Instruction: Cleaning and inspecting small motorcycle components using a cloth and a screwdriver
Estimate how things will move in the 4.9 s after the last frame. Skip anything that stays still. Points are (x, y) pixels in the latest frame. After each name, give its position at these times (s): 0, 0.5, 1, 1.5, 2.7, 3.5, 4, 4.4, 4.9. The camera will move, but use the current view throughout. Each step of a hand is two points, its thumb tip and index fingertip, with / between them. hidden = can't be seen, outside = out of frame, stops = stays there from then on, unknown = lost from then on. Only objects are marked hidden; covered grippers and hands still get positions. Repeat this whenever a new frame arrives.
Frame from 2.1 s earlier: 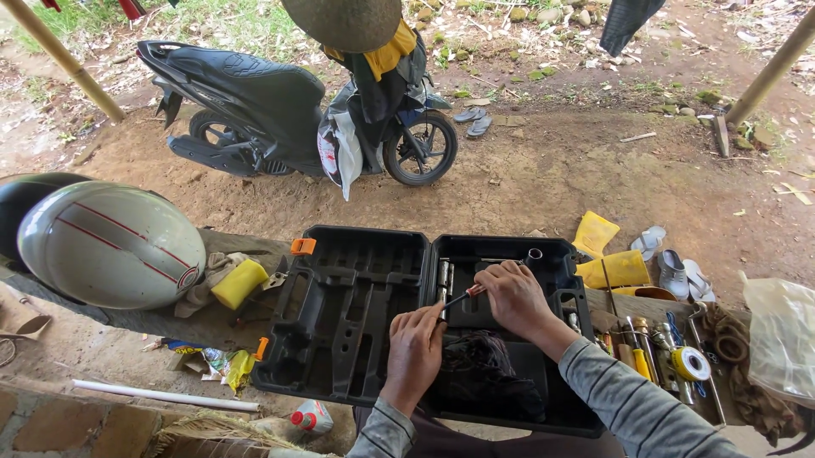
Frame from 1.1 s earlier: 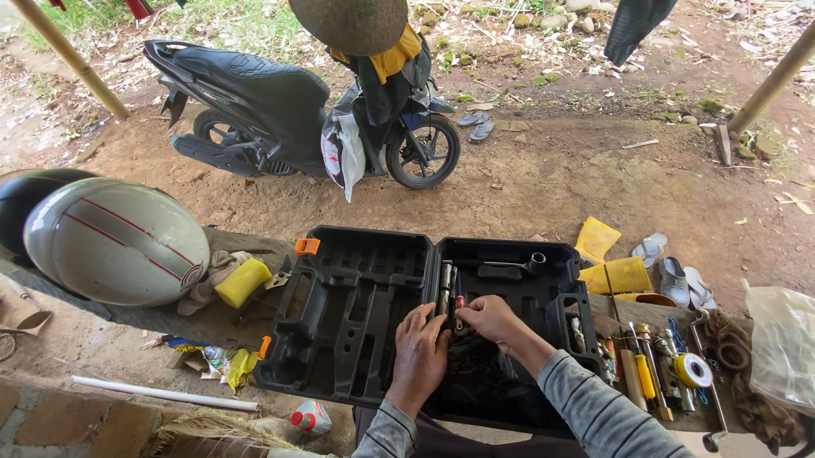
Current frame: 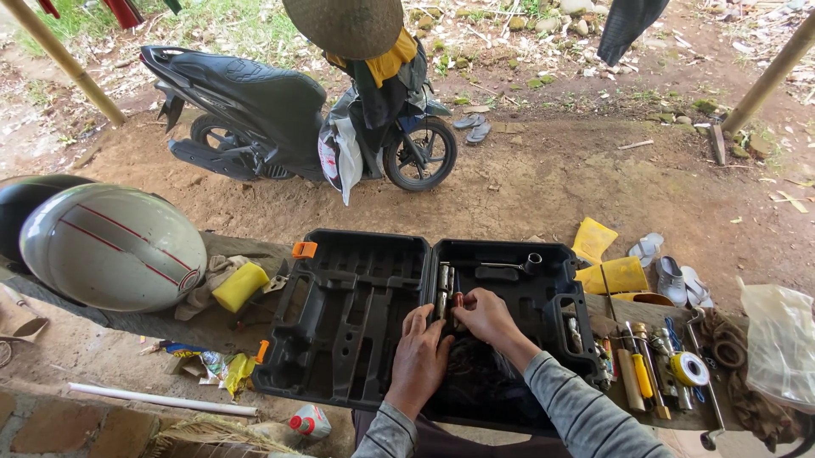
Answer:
red-handled screwdriver: (458, 300) (458, 296) (457, 297) (469, 296) (460, 252) (471, 254) stops
left hand: (449, 335)/(442, 318) (432, 335)/(442, 316) (434, 335)/(441, 315) (450, 319)/(445, 305) (447, 330)/(441, 301) (504, 378)/(499, 348) (524, 371)/(513, 340) (532, 383)/(519, 347) (533, 385)/(520, 352)
right hand: (453, 308)/(461, 310) (454, 301)/(462, 309) (454, 308)/(458, 310) (463, 306)/(465, 302) (475, 258)/(470, 251) (599, 388)/(592, 374) (642, 382)/(646, 366) (671, 384)/(669, 379) (640, 380)/(652, 385)

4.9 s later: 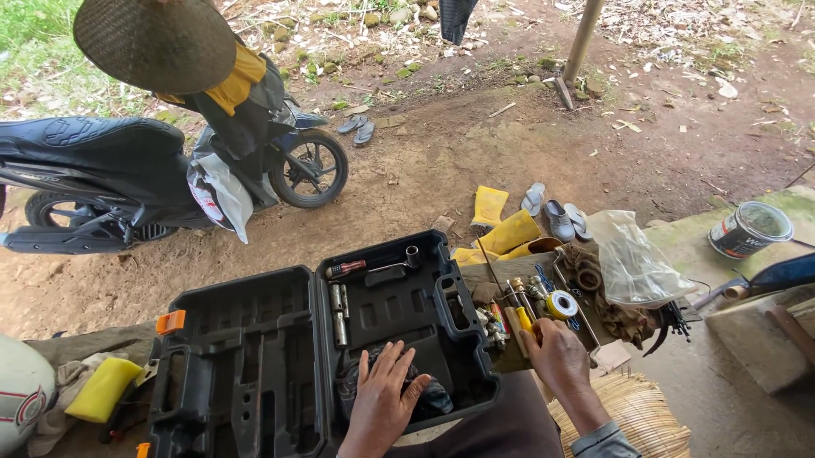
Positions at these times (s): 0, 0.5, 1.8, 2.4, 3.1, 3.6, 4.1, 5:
dark cloth: (424, 391) (424, 391) (428, 358) (416, 365) (385, 331) (429, 287) (388, 331) (380, 328)
yellow screwdriver handle: (525, 321) (534, 334) (327, 374) (343, 374) (359, 373) (359, 374) (361, 379) (363, 389)
metal screwdriver shaft: (513, 294) (519, 309) (315, 328) (335, 331) (348, 331) (358, 331) hidden hidden
left hand: (426, 379)/(412, 350) (423, 374)/(414, 347) (315, 364)/(331, 335) (335, 356)/(346, 337) (367, 369)/(376, 360) (353, 366)/(375, 361) (370, 371)/(382, 366) (352, 369)/(381, 386)
right hand: (522, 332)/(534, 332) (544, 340)/(547, 355) (432, 341)/(424, 354) (431, 321)/(404, 345) (363, 336)/(365, 345) (422, 273)/(419, 273) (371, 329)/(376, 343) (356, 337)/(361, 346)

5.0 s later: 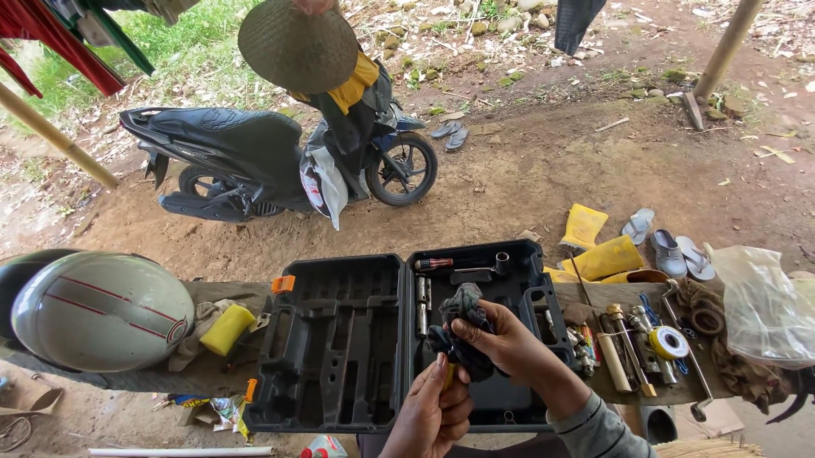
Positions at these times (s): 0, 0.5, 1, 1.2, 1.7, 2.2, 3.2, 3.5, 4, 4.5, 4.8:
dark cloth: (463, 326) (460, 322) (464, 329) (463, 329) (468, 321) (457, 327) (476, 300) (466, 307) (472, 301) (508, 297) (493, 319)
yellow screwdriver handle: (448, 375) (447, 367) (447, 366) (448, 360) (449, 348) (435, 347) (425, 338) (437, 340) (439, 350) (425, 354) (400, 343)
left hand: (440, 354)/(465, 377) (435, 344)/(463, 366) (440, 344)/(457, 370) (440, 345)/(457, 371) (454, 355)/(454, 368) (438, 358)/(440, 343) (450, 332)/(452, 330) (452, 335)/(461, 340) (458, 342)/(456, 358) (448, 344)/(453, 353) (427, 331)/(431, 344)
right hand: (452, 324)/(455, 333) (457, 308)/(448, 316) (447, 330)/(457, 344) (452, 324)/(458, 340) (461, 306)/(454, 305) (448, 321)/(437, 320) (479, 281)/(473, 277) (457, 307)/(451, 298) (470, 284)/(464, 291) (501, 277)/(489, 271) (469, 325)/(466, 323)

